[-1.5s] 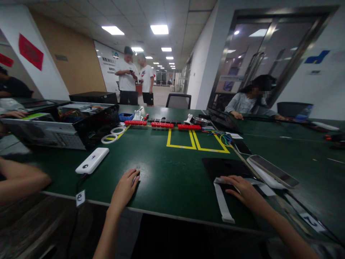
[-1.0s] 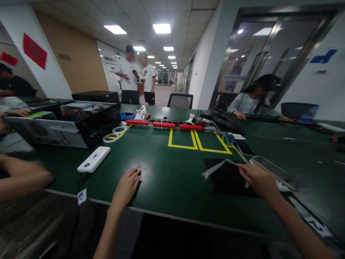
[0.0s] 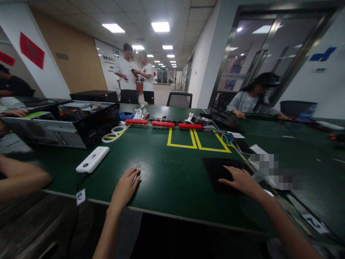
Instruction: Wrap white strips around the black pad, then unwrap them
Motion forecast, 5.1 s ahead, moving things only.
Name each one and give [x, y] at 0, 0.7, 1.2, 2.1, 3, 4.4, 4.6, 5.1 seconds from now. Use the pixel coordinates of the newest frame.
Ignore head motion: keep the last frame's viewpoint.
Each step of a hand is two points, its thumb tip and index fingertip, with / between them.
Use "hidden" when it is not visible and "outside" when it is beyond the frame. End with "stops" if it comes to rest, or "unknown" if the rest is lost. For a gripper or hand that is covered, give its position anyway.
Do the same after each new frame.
black rectangular pad: [227, 174] [205, 170] [190, 174] [174, 172] [176, 171] [175, 168] stops
white ribbon strips: [262, 167] [262, 167] [262, 167] [262, 167] [200, 152] [169, 173] stops
left hand: [139, 176]/[141, 171] [140, 177]/[141, 171] [142, 178]/[142, 172] [160, 187]/[160, 173] [154, 172]/[156, 165] [170, 191]/[169, 174] [171, 191]/[168, 174] [173, 192]/[169, 175]
right hand: [219, 177]/[223, 166] [222, 172]/[217, 163] [208, 178]/[205, 168] [240, 164]/[248, 159] [214, 164]/[204, 157] [175, 179]/[169, 174] [175, 180]/[169, 175] [175, 187]/[168, 178]

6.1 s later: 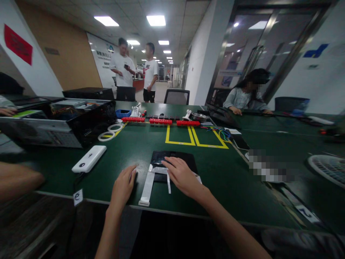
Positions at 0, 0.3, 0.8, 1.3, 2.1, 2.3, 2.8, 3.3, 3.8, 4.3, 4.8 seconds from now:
black rectangular pad: [174, 166] [175, 166] [209, 165] [228, 166] [229, 167] [229, 167] [229, 167] [227, 167] [225, 167] [199, 171] [177, 178]
white ribbon strips: [167, 171] [166, 171] [203, 169] [224, 169] [229, 170] [241, 156] [240, 153] stops
left hand: [136, 171]/[138, 167] [137, 175]/[139, 169] [137, 175]/[138, 169] [138, 175]/[139, 169] [138, 175]/[139, 169] [138, 175]/[139, 169] [138, 175]/[139, 170] [138, 176]/[139, 169] [138, 176]/[139, 170] [138, 176]/[139, 170] [157, 193]/[157, 175]
right hand: [168, 173]/[160, 163] [154, 186]/[152, 164] [197, 180]/[189, 159] [221, 179]/[210, 159] [247, 173]/[236, 168] [253, 163]/[249, 160] [237, 164]/[232, 160] unknown

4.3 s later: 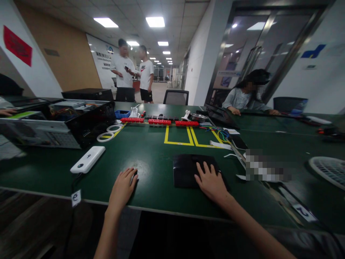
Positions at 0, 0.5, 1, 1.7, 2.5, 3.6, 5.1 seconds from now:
black rectangular pad: [197, 171] [175, 178] [175, 175] [176, 171] stops
white ribbon strips: [237, 153] [237, 153] [237, 153] [237, 151] [172, 171] [172, 173] [171, 175]
left hand: [137, 176]/[138, 170] [155, 193]/[155, 175] [160, 190]/[159, 171] [160, 184]/[159, 167] [147, 170]/[151, 165] [181, 199]/[173, 174] [180, 201]/[171, 175]
right hand: [197, 175]/[197, 163] [172, 182]/[175, 168] [216, 159]/[216, 151] [243, 160]/[241, 159] [189, 171]/[180, 170] [184, 178]/[177, 173] [191, 199]/[182, 178]

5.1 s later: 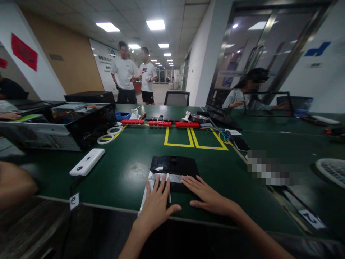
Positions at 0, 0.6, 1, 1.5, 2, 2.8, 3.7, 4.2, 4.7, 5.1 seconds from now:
black rectangular pad: [175, 173] [174, 173] [176, 173] [209, 169] [226, 169] [228, 169] [228, 170] [203, 175] [178, 177] [175, 174]
white ribbon strips: [170, 178] [166, 178] [168, 178] [206, 173] [222, 172] [234, 153] [237, 157] stops
left hand: [179, 205]/[170, 178] [135, 180]/[137, 173] [136, 180]/[138, 174] [137, 181]/[139, 174] stops
right hand: [190, 203]/[181, 181] [165, 185]/[160, 168] [162, 186]/[157, 172] [201, 181]/[193, 167] [217, 174]/[212, 169] [236, 155]/[233, 150] [230, 168]/[226, 164] [206, 175]/[203, 167] [180, 180]/[178, 168] [177, 177]/[175, 165]

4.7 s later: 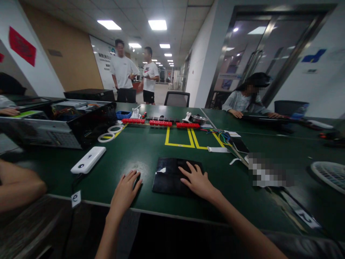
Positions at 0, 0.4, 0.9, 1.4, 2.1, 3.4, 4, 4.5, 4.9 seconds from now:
black rectangular pad: [180, 176] [177, 174] [180, 170] stops
white ribbon strips: [238, 158] [238, 158] [238, 158] [239, 159] [238, 152] [174, 174] stops
left hand: [140, 181]/[140, 173] [141, 181]/[141, 173] [140, 181]/[141, 173] [141, 181]/[141, 173] [140, 181]/[141, 173] [161, 184]/[164, 174] [175, 193]/[174, 175] [174, 191]/[173, 176] [174, 188]/[173, 176]
right hand: [182, 179]/[179, 168] [179, 176]/[177, 164] [202, 164]/[199, 150] [241, 165]/[234, 161] [243, 155]/[241, 155] [180, 176]/[177, 175] [181, 178]/[176, 175] [183, 188]/[172, 179] [184, 197]/[173, 182]

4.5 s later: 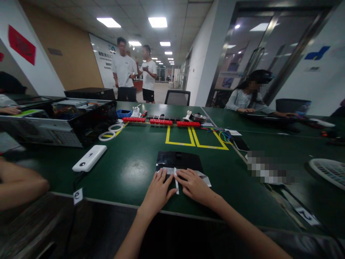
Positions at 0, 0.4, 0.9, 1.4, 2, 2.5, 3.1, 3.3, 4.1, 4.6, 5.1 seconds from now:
black rectangular pad: [180, 168] [179, 167] [179, 168] [180, 167] [208, 164] [227, 165] [229, 165] [229, 165] [228, 165] [213, 168] [185, 170]
white ribbon strips: [175, 172] [175, 172] [175, 172] [174, 173] [207, 169] [226, 168] [246, 149] [243, 151] [243, 155] stops
left hand: [175, 189]/[173, 174] [174, 186]/[174, 174] [158, 175]/[162, 168] [141, 176]/[143, 170] unknown
right hand: [184, 185]/[173, 177] [184, 194]/[173, 180] [181, 185]/[173, 179] [160, 176]/[156, 165] [196, 174]/[189, 162] [217, 170]/[212, 163] [246, 147]/[244, 148] [239, 150]/[236, 145] [230, 168]/[229, 161] [218, 171]/[215, 161] [184, 177]/[185, 163]

